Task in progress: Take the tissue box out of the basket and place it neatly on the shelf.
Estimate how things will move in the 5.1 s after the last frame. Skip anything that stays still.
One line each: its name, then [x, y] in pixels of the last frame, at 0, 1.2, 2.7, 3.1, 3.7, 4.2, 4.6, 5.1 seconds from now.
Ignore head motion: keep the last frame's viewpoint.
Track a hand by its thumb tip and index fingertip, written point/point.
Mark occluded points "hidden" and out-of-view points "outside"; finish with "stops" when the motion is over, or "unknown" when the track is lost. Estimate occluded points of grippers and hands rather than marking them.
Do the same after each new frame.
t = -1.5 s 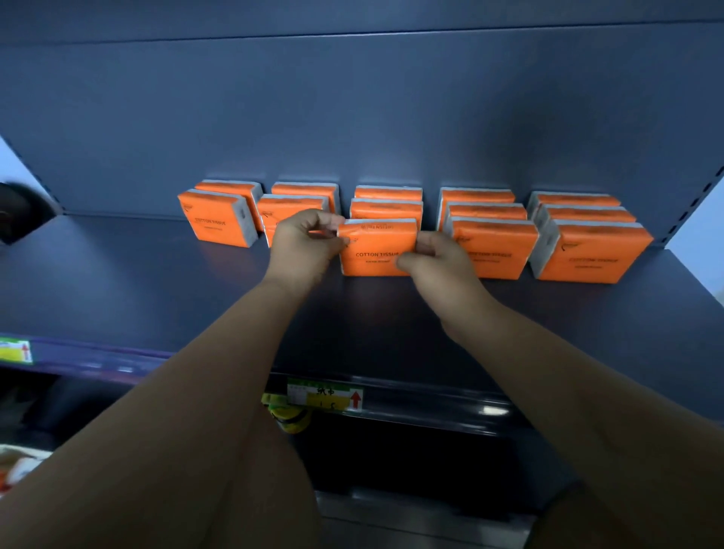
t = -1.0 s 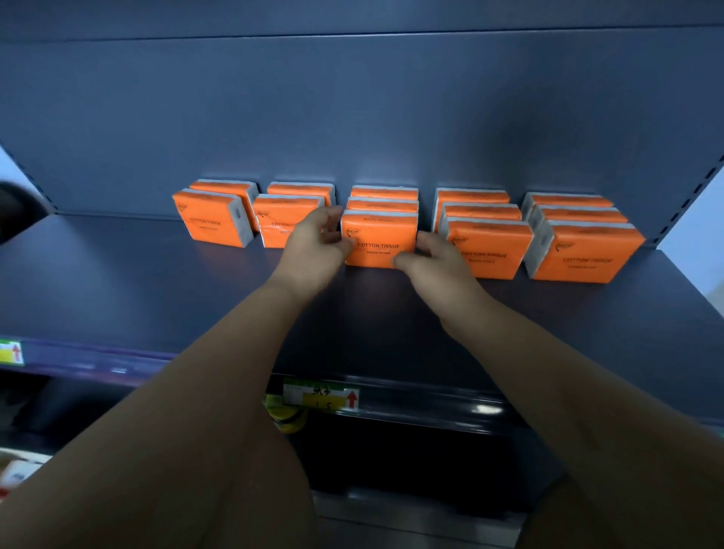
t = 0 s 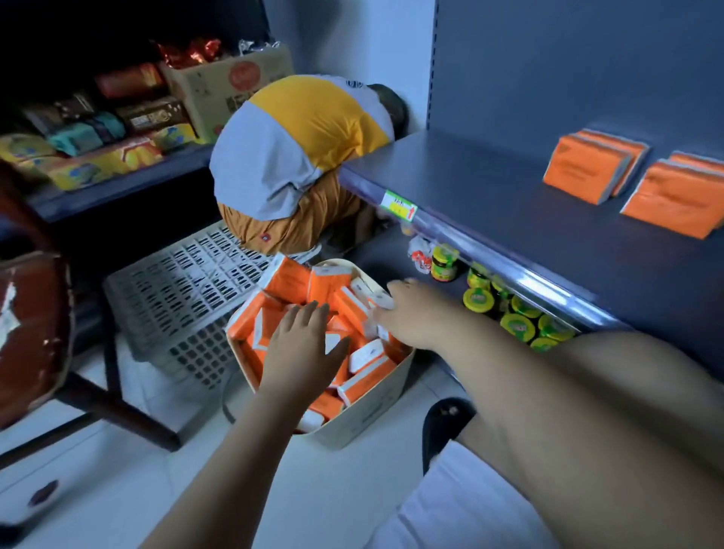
orange tissue pack: hidden [364, 298] outside outside [654, 200] [670, 204] stops
orange tissue pack: hidden [312, 289] [624, 197] [561, 173] [538, 163] [555, 166] [565, 176] [571, 178]
left hand: [349, 337]/[323, 307] [327, 292]/[306, 278] [641, 200]/[637, 199] [585, 185]/[580, 186] [553, 170]/[523, 167] [563, 179]/[537, 166] [565, 175]/[555, 153] [569, 151]/[551, 140]
right hand: [368, 307]/[391, 300] [347, 274]/[368, 276] outside outside [680, 196]/[683, 179] [587, 177]/[582, 170] [574, 182]/[586, 179] [584, 195]/[574, 203]

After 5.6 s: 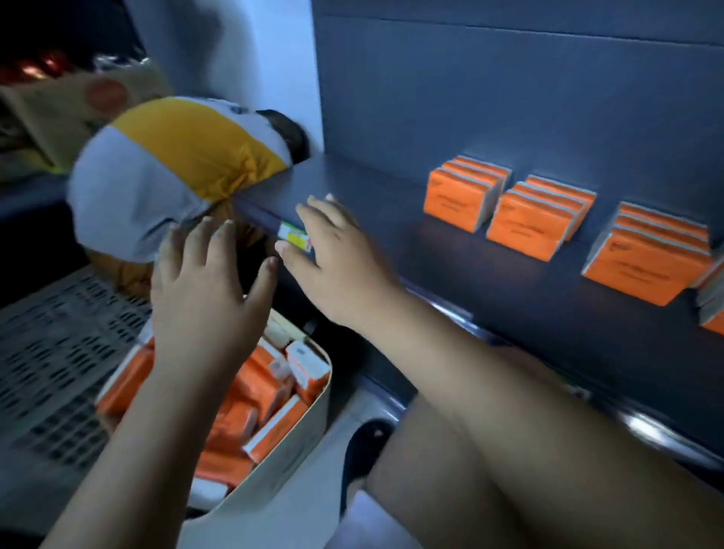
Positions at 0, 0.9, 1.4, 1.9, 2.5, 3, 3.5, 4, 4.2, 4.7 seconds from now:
orange tissue pack: hidden [253, 347] [253, 340] [284, 271] outside outside outside outside outside outside
orange tissue pack: hidden [178, 388] [174, 374] [189, 308] outside outside outside outside outside outside
left hand: [265, 262]/[224, 235] [200, 417]/[179, 399] [183, 395]/[168, 376] [175, 293]/[179, 288] [693, 289]/[706, 249] outside outside outside outside outside
right hand: [285, 244]/[307, 211] [258, 364]/[273, 351] [245, 329]/[259, 323] [293, 264]/[301, 258] outside outside outside outside outside outside

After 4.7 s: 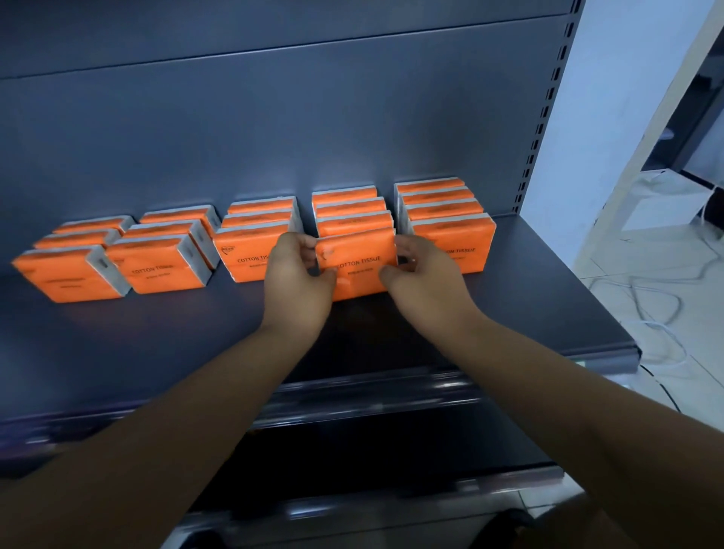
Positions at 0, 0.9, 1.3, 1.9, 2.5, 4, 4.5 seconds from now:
orange tissue pack: [356, 264] [363, 257] [366, 248] [375, 256] stops
orange tissue pack: hidden hidden hidden hidden hidden outside [22, 320]
left hand: [326, 270]/[320, 245] [327, 280]/[316, 249] [347, 303]/[343, 288] [186, 342]/[143, 287] outside outside outside
right hand: [391, 268]/[384, 253] [361, 263]/[358, 280] [336, 267]/[339, 274] [152, 298]/[191, 285] outside outside [49, 334]/[70, 291]

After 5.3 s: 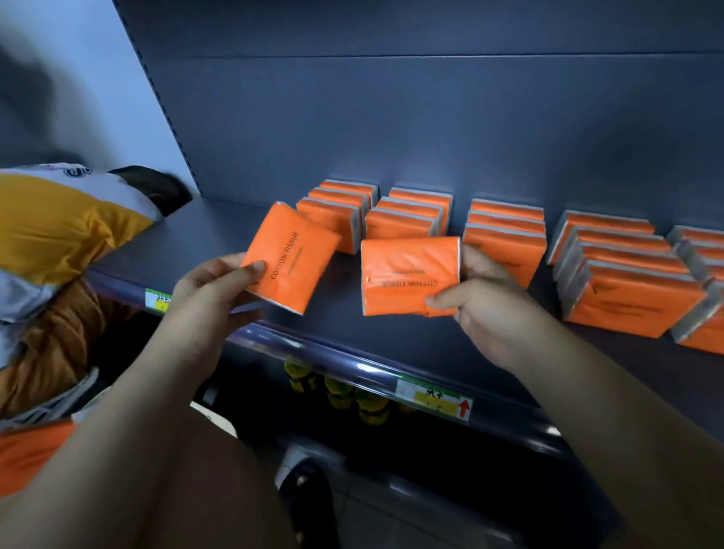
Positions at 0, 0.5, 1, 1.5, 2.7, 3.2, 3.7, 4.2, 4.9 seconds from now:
orange tissue pack: [411, 275] [408, 266] [395, 252] [376, 247] [390, 250] stops
orange tissue pack: [290, 257] [303, 235] [314, 247] [312, 253] [323, 235] [315, 236] stops
left hand: [260, 266]/[261, 264] [275, 229]/[274, 221] [288, 231]/[288, 223] [288, 235]/[287, 218] [294, 228]/[294, 222] [252, 256]/[225, 234] [27, 484]/outside [35, 501]/outside outside
right hand: [427, 304]/[422, 250] [427, 253]/[436, 229] [389, 252]/[390, 225] [376, 248]/[374, 222] [310, 266]/[345, 235] [270, 250]/[291, 237] [44, 434]/[87, 361] [110, 448]/[124, 410] [110, 423]/[115, 400]

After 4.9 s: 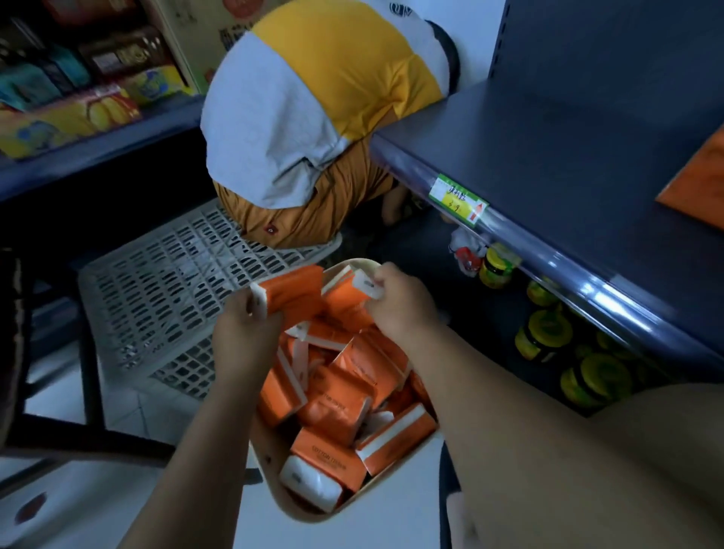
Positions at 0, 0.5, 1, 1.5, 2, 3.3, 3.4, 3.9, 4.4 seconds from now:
orange tissue pack: [351, 297] [464, 227] hidden hidden outside outside stops
orange tissue pack: [290, 294] [360, 246] outside outside outside hidden hidden hidden hidden
left hand: [279, 318]/[266, 315] [357, 267]/[343, 257] outside outside outside outside unknown
right hand: [368, 300]/[373, 279] [491, 239]/[510, 227] unknown

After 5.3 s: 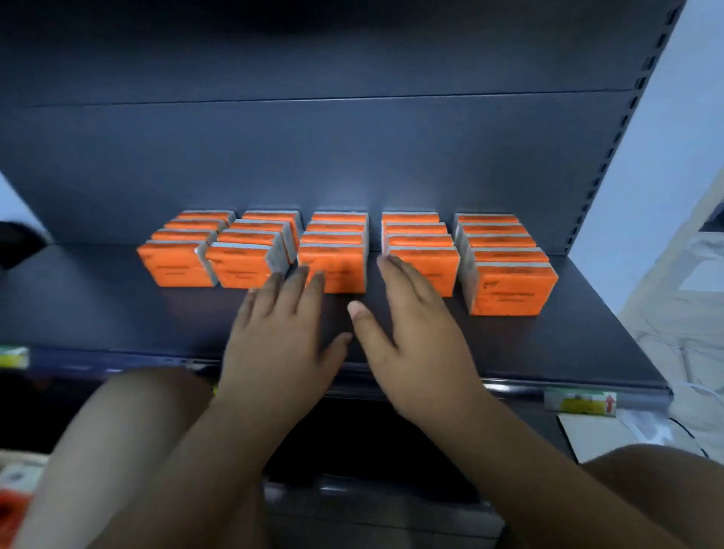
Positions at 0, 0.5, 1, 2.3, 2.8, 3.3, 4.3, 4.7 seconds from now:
orange tissue pack: hidden hidden outside outside [335, 275] [431, 301] [418, 286] [420, 285]
orange tissue pack: hidden hidden outside outside [221, 288] [319, 266] [320, 275] [320, 285]
left hand: [344, 336]/[315, 283] outside outside outside [204, 300]/[195, 257] [306, 262]/[304, 242] [303, 281]/[299, 252] [298, 285]/[274, 267]
right hand: [358, 302]/[381, 258] outside outside outside [355, 281]/[354, 252] [459, 315]/[450, 279] [444, 273]/[435, 249] [346, 307]/[338, 283]

